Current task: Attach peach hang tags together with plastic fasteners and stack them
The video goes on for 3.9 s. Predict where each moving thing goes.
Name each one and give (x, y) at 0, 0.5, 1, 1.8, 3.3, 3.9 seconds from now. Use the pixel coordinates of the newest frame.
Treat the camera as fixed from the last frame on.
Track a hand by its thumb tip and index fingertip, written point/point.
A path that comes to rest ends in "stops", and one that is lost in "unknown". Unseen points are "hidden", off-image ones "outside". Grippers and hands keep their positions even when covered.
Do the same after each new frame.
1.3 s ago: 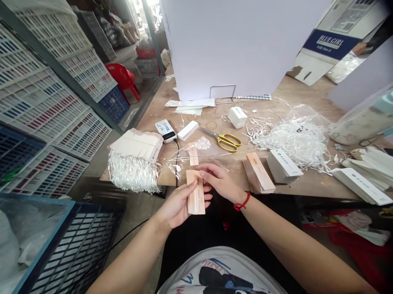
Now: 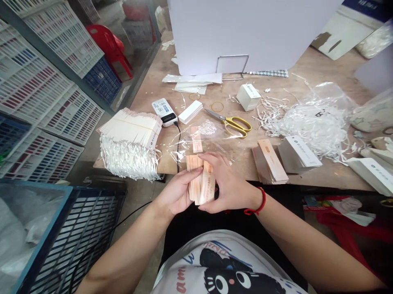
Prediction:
bundle of peach hang tags: (199, 179) (201, 179) (196, 183) (197, 169) (197, 156) (201, 152)
left hand: (204, 170)/(210, 166) (207, 169)/(211, 164) (206, 165)/(208, 167) (217, 163)/(213, 162) (217, 149)/(212, 151) (223, 149)/(211, 148)
right hand: (203, 206)/(198, 156) (203, 208)/(197, 157) (208, 215)/(205, 167) (207, 206)/(203, 145) (213, 142)/(208, 133) (212, 139)/(211, 136)

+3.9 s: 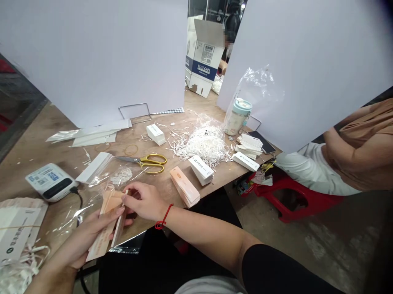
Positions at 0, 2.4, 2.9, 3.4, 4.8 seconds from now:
left hand: (128, 209)/(125, 207) (115, 205)/(123, 207) (115, 204)/(125, 206) stops
right hand: (120, 199)/(120, 194) (124, 201)/(121, 205) (127, 204)/(120, 206) (128, 203)/(120, 204) (125, 206)/(118, 208)

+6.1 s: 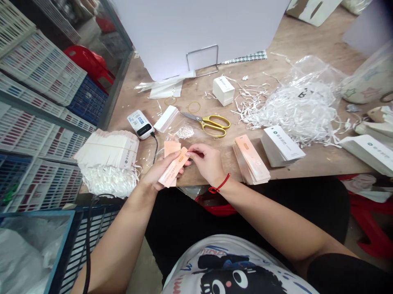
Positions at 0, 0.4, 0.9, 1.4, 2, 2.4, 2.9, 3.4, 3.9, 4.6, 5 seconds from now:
thin stack of peach hang tags: hidden hidden hidden hidden hidden hidden hidden hidden hidden (246, 189) (239, 169)
left hand: (181, 152)/(187, 156) (179, 153)/(184, 158) (180, 153)/(186, 156) (181, 152)/(186, 157) (184, 152)/(188, 157) (180, 151)/(187, 155) (182, 152)/(187, 156) (186, 153)/(189, 155) (181, 151)/(185, 155) (176, 149)/(179, 156) (171, 153)/(181, 155)
right hand: (188, 153)/(186, 154) (188, 154)/(184, 156) (193, 150)/(190, 154) (188, 153)/(187, 154) (191, 152)/(190, 155) (193, 151)/(191, 153) (190, 151)/(187, 153) (194, 152)/(189, 154) (192, 151)/(188, 143) (242, 204)/(213, 165) (254, 179)/(226, 144)

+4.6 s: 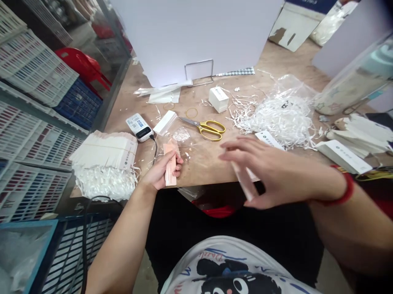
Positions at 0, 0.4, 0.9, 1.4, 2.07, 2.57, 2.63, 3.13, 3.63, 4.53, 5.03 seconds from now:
bundle of peach hang tags: (171, 164) (170, 167) (169, 167) (170, 166) (171, 173) (172, 171) (172, 172) (166, 179) (168, 180) (170, 177) (171, 167)
thin stack of peach hang tags: (244, 180) (237, 166) (224, 173) (218, 167) stops
left hand: (176, 151)/(179, 157) (171, 154)/(181, 157) (170, 155)/(180, 157) (171, 155)/(181, 156) (176, 161)/(183, 157) (175, 159)/(183, 161) (175, 159)/(183, 162) (174, 164)/(180, 166) (176, 177)/(178, 171) (178, 162)/(185, 163) (170, 155)/(180, 157)
right hand: (240, 199)/(214, 162) (248, 177)/(223, 146) (228, 186)/(209, 157) (229, 167)/(222, 140) (169, 197)/(169, 153) (173, 193)/(171, 151) (173, 193)/(172, 151) (177, 205)/(167, 165) (184, 178)/(178, 158) (164, 152)/(164, 142) (185, 149)/(182, 149)

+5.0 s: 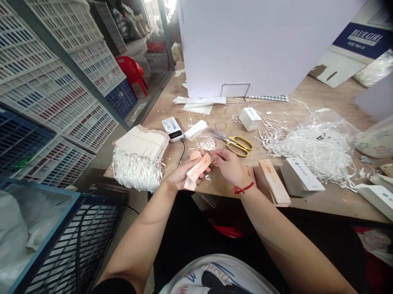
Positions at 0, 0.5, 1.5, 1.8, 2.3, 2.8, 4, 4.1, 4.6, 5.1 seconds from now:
thin stack of peach hang tags: hidden hidden hidden hidden hidden hidden (276, 181) (287, 190) (251, 182) (251, 181)
left hand: (201, 157)/(208, 161) (203, 159)/(207, 154) (202, 158)/(209, 161) (200, 158)/(208, 166) (201, 158)/(209, 160) (204, 160)/(208, 153) stops
right hand: (213, 155)/(211, 155) (214, 161)/(208, 159) (214, 160)/(206, 155) (211, 160)/(206, 154) (213, 159)/(206, 155) (213, 158)/(206, 158) (246, 190)/(252, 147) (259, 208)/(260, 149) (253, 200)/(236, 164) (206, 195)/(206, 178)

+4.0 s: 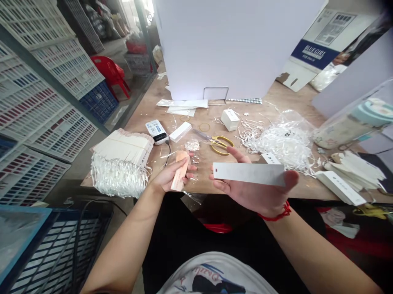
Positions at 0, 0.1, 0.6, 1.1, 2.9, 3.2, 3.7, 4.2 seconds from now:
bundle of peach hang tags: (180, 171) (180, 170) (181, 167) (182, 170) (184, 179) (183, 178) (181, 176) (182, 172)
thin stack of peach hang tags: (249, 174) (257, 181) (234, 178) stops
left hand: (189, 159)/(193, 155) (188, 159)/(193, 156) (183, 157)/(194, 152) (184, 159)/(193, 155) (191, 167)/(196, 166) (186, 166)/(193, 167) (190, 170)/(190, 167) (193, 172)/(191, 167)
right hand: (225, 185)/(229, 146) (235, 199)/(235, 147) (236, 195)/(220, 162) (192, 195)/(192, 179) (183, 198)/(188, 155) (195, 164)/(190, 161) (194, 165)/(190, 165) (195, 166)/(192, 168)

